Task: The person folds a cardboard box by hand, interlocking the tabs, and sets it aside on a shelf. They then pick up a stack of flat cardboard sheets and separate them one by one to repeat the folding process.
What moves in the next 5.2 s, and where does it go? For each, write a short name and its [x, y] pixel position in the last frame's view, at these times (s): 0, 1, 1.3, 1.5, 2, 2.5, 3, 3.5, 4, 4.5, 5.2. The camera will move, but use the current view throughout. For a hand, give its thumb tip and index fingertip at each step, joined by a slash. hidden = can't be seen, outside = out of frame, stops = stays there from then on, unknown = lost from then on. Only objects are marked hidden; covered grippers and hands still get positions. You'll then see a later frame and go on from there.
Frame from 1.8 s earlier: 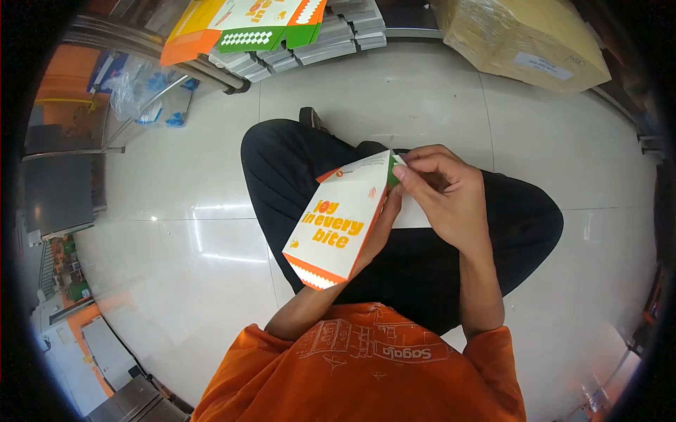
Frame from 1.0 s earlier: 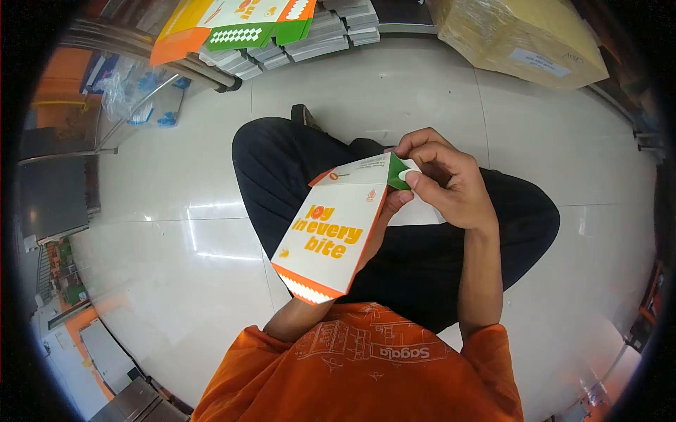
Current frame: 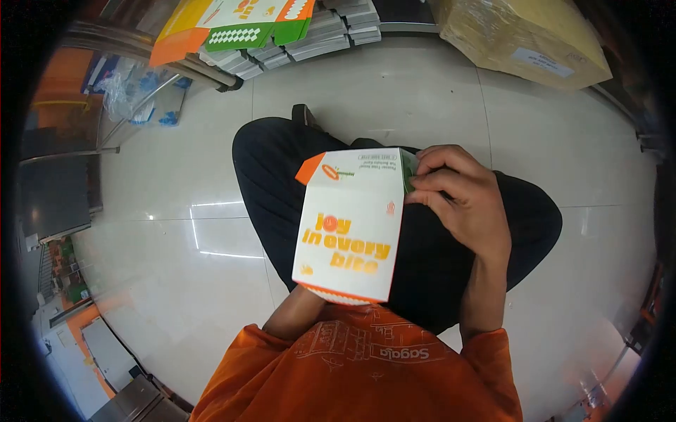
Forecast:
printed cardboard food box: [351, 219] [342, 120] [383, 138] [421, 138] [431, 127] [419, 173] [419, 178] [421, 181] [413, 178] stops
left hand: [391, 212]/[381, 182] [369, 160]/[354, 120] [427, 191]/[426, 164] [453, 184]/[456, 162] [434, 149]/[433, 147] [443, 141]/[449, 140] [435, 141]/[446, 143] [423, 153]/[439, 145] [419, 149]/[433, 140] [422, 148]/[437, 139] [416, 148]/[430, 138]
right hand: [413, 196]/[415, 187] [468, 124]/[469, 103] [407, 169]/[435, 121] [461, 142]/[472, 128] [477, 133]/[478, 130] [459, 147]/[458, 139] [445, 141]/[447, 140] [441, 155]/[447, 150] [436, 149]/[438, 149] [435, 145]/[440, 145] [439, 148]/[438, 141]

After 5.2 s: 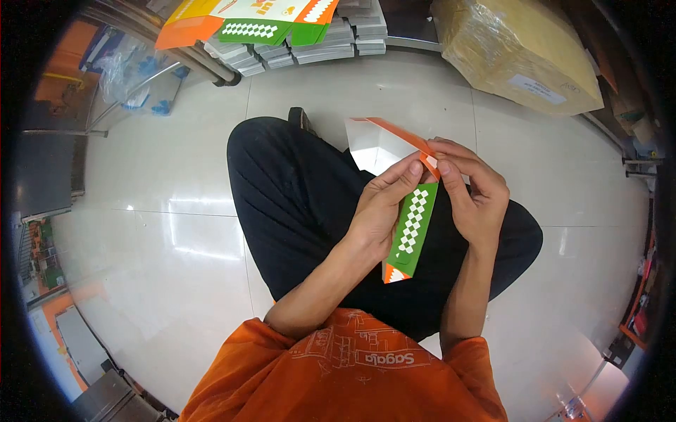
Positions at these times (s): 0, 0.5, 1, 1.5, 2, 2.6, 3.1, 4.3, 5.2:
printed cardboard food box: [410, 192] [410, 189] [416, 188] [415, 195] [453, 220] [441, 214] [434, 218] [425, 206] [434, 197]
left hand: [415, 161]/[427, 152] [411, 160]/[419, 154] [368, 163]/[402, 150] [388, 146]/[397, 142] [459, 190]/[455, 171] [462, 170]/[453, 158] [460, 152]/[456, 160] [405, 153]/[406, 121] [399, 136]/[390, 122]
right hand: [437, 163]/[437, 156] [429, 168]/[433, 155] [434, 170]/[424, 133] [423, 174]/[417, 151] [455, 170]/[467, 146] [482, 167]/[480, 164] [455, 193]/[451, 156] [484, 173]/[470, 156] [476, 141]/[481, 130]

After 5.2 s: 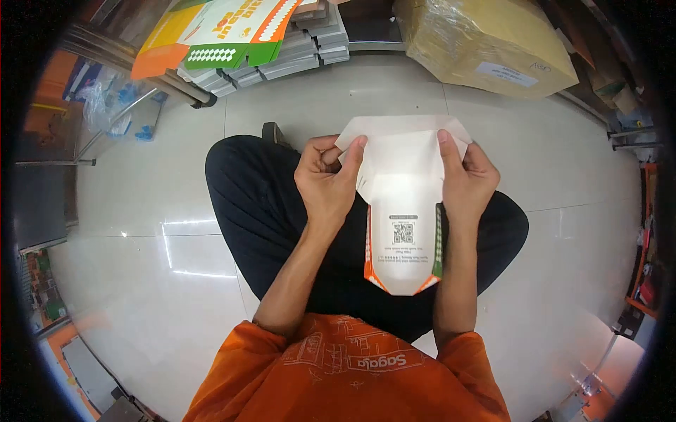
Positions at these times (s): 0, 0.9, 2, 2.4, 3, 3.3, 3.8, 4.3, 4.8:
printed cardboard food box: [404, 195] [399, 191] [384, 216] [394, 211] [392, 208] [388, 208] [378, 204] [378, 195] [375, 199]
left hand: [361, 140]/[351, 127] [372, 175]/[344, 111] [345, 156]/[344, 120] [365, 156]/[338, 131] [361, 166]/[337, 132] [359, 164]/[354, 135] [345, 157]/[340, 135] [351, 163]/[350, 145] [337, 160]/[343, 153]
right hand: [441, 135]/[447, 123] [426, 148]/[423, 130] [418, 167]/[403, 161] [423, 156]/[412, 130] [415, 153]/[415, 132] [423, 137]/[420, 130] [413, 143]/[410, 129] [419, 132]/[403, 137] [413, 131]/[394, 147]

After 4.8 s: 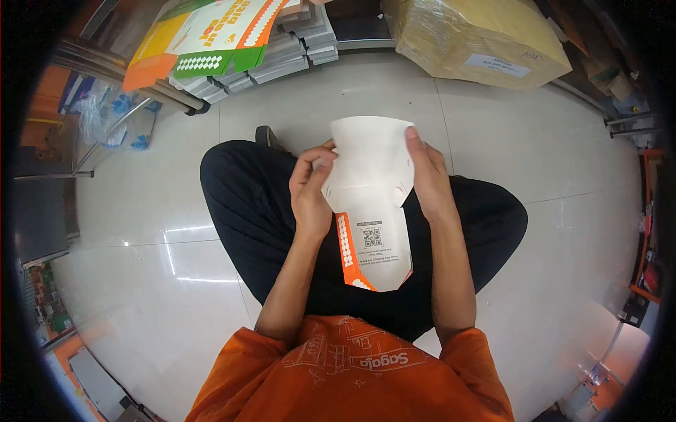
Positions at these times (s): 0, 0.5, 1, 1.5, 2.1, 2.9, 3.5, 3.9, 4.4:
printed cardboard food box: [370, 198] [356, 204] [370, 198] [371, 197] [371, 200] [376, 215] [379, 211] [381, 211] [375, 197]
left hand: [330, 161]/[336, 154] [320, 165]/[318, 164] [324, 163]/[313, 150] [326, 162]/[315, 145] [328, 165]/[322, 152] [331, 191]/[355, 161] [357, 163]/[333, 134] [364, 166]/[350, 145] [388, 212]/[376, 192]
right hand: [405, 128]/[388, 145] [382, 161]/[378, 126] [400, 150]/[385, 131] [397, 147]/[391, 132] [399, 151]/[392, 135] [423, 181]/[397, 158] [395, 160]/[398, 136] [392, 157]/[396, 137] [398, 158]/[398, 156]

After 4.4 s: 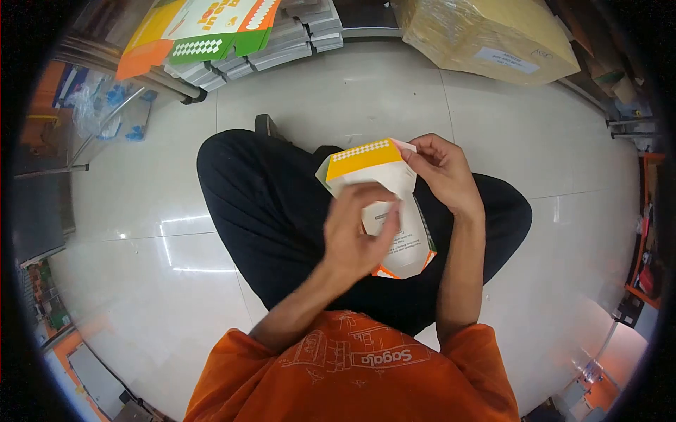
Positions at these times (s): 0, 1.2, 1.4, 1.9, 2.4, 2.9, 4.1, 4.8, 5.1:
printed cardboard food box: [380, 190] [402, 208] [400, 207] [397, 203] [400, 202] [410, 198] [378, 141] [403, 165] [393, 145]
left hand: [395, 207]/[383, 186] [399, 188]/[398, 178] [397, 188]/[395, 178] [386, 180]/[385, 167] [387, 174]/[385, 162] [383, 168]/[393, 150] [415, 159]/[422, 166] [455, 192]/[441, 174] [436, 170]/[432, 174]
right hand: [405, 151]/[405, 148] [415, 183]/[411, 176] [413, 186]/[418, 177] [413, 181]/[407, 175] [414, 176]/[411, 174] [422, 173]/[423, 138] [434, 152]/[440, 156] [455, 165]/[457, 152] [448, 166]/[450, 153]

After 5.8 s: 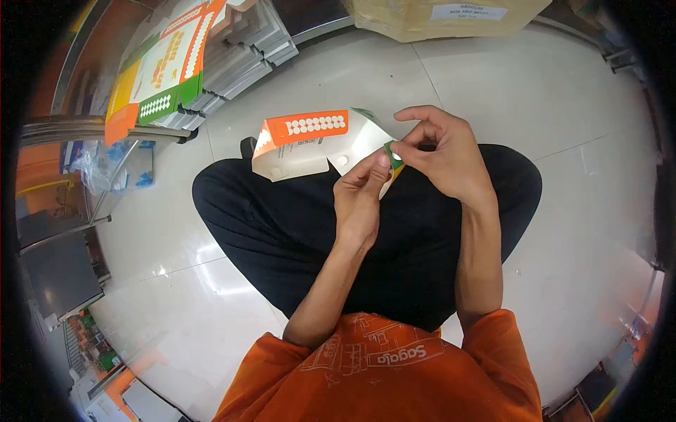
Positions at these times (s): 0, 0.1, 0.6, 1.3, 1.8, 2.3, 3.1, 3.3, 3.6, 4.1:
printed cardboard food box: [333, 146] [332, 145] [321, 160] [311, 140] [328, 152] hidden hidden hidden hidden hidden
flat printed cardboard box sheets: [161, 72] [161, 72] [161, 72] [161, 72] [161, 72] [161, 72] [161, 72] [161, 72] [140, 67] [238, 164]
left hand: [383, 152]/[393, 146] [383, 154]/[391, 145] [369, 147]/[374, 137] [325, 138]/[336, 125] [385, 161]/[376, 142] [243, 87]/[255, 74] [270, 110]/[278, 96] [247, 99]/[253, 84] [222, 98]/[225, 84] [126, 225]/[97, 190]
right hand: [398, 144]/[398, 120] [394, 140]/[397, 115] [382, 141]/[383, 137] [355, 149]/[347, 136] [359, 148]/[364, 93] unknown

